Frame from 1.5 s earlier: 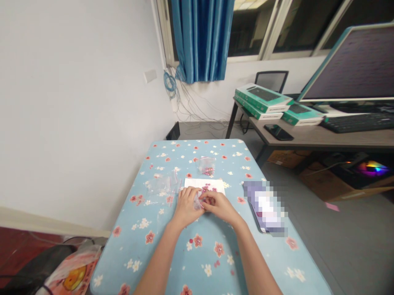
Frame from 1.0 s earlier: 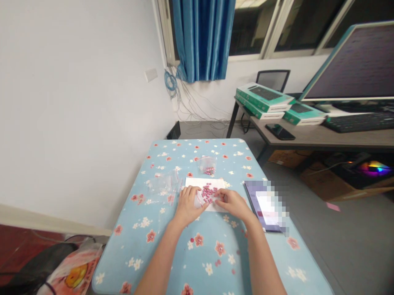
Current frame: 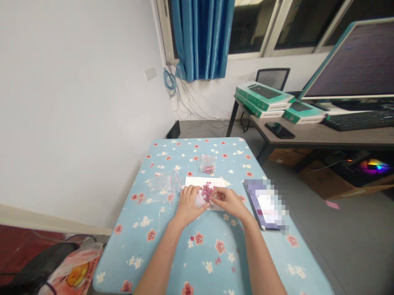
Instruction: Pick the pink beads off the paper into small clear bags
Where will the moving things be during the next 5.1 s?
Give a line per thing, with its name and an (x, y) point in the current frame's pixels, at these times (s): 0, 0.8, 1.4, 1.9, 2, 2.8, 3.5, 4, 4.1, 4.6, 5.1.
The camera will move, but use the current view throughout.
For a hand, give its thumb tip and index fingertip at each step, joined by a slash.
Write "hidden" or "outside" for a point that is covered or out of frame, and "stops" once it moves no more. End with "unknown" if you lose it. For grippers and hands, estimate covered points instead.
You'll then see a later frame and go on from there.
right hand: (211, 198)/(211, 199) (213, 198)/(211, 196) (212, 199)/(211, 198) (204, 199)/(204, 199) (203, 200)/(203, 200) (214, 199)/(213, 198) (210, 203)/(212, 202) (211, 200)/(212, 201) (211, 198)/(211, 200) (203, 200)/(203, 201) (208, 197)/(206, 196)

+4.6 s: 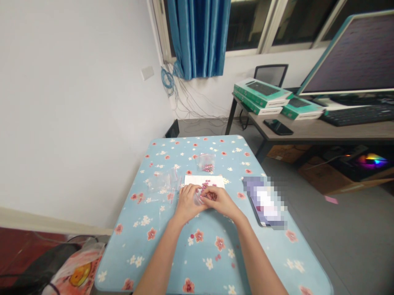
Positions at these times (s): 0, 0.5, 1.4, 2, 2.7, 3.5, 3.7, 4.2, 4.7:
right hand: (203, 198)/(202, 199) (208, 195)/(206, 194) (208, 196)/(209, 196) (203, 196)/(203, 194) (211, 186)/(207, 185) (209, 186)/(208, 186) (208, 185)/(208, 185) (210, 187)/(208, 187) (208, 185)/(204, 184)

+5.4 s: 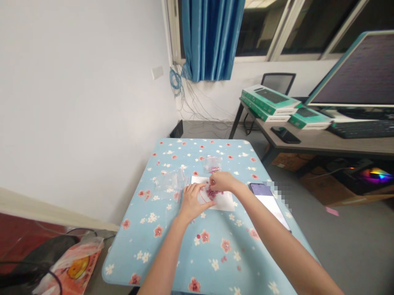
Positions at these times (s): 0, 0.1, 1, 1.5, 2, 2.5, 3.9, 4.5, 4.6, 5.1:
small clear bag with pink beads: (201, 197) (201, 197) (203, 198) (204, 205) (208, 208) (210, 206) (210, 207) (209, 201) (206, 202) (214, 164)
left hand: (214, 204)/(206, 187) (214, 203)/(206, 187) (213, 201)/(201, 190) (193, 182)/(200, 195) (203, 188)/(202, 197) (206, 192)/(204, 196) (210, 197)/(211, 206) (201, 189)/(208, 199) (197, 186)/(204, 191) (199, 188)/(199, 190)
right hand: (213, 187)/(215, 188) (213, 186)/(214, 187) (212, 191)/(210, 189) (209, 194)/(208, 194) (212, 198)/(216, 204) (216, 196)/(222, 204) (211, 198)/(216, 208) (212, 197)/(214, 204) (210, 195)/(213, 202) (215, 158)/(216, 161)

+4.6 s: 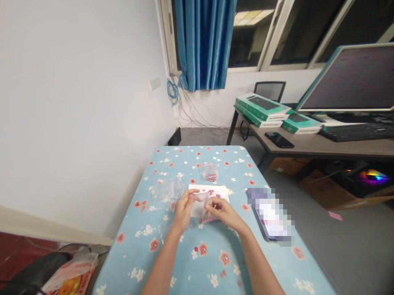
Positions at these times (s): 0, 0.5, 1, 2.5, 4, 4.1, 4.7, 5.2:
small clear bag with pink beads: (202, 211) (210, 171) (204, 171) stops
left hand: (193, 194)/(200, 199) (195, 196)/(196, 198) (199, 201)/(200, 202) (199, 210)/(196, 191) (204, 212)/(200, 192) (202, 213)/(200, 193) (202, 215)/(201, 193) (204, 216)/(202, 194)
right hand: (207, 204)/(210, 210) (212, 165)/(213, 168) (227, 181)/(226, 180) (222, 202)/(223, 203) (214, 205)/(215, 205) (212, 207)/(215, 208) (212, 210)/(212, 209) (211, 205)/(211, 207)

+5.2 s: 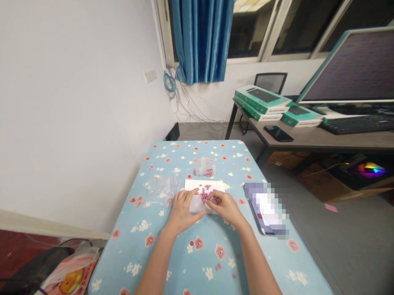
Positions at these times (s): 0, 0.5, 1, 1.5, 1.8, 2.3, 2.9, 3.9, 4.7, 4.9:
right hand: (207, 201)/(208, 202) (208, 201)/(207, 200) (207, 204)/(205, 203) (209, 195)/(208, 196) (208, 196)/(207, 195) (211, 196)/(210, 194) (211, 200)/(210, 201) (205, 200)/(205, 200) (210, 201)/(210, 202) (210, 202)/(210, 203)

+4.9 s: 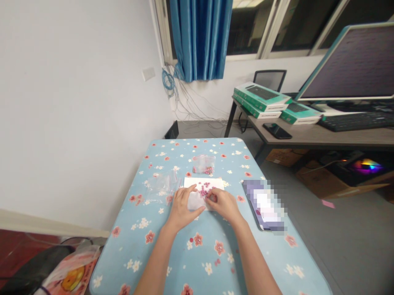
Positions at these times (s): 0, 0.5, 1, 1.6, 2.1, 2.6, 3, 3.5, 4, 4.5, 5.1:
right hand: (209, 199)/(209, 200) (210, 198)/(209, 200) (210, 199)/(209, 200) (205, 198)/(205, 198) (210, 196)/(209, 197) (210, 197)/(211, 198) (210, 196)/(209, 198) (207, 196)/(208, 198) (211, 195)/(210, 196) (219, 195)/(217, 195) (207, 198)/(207, 199)

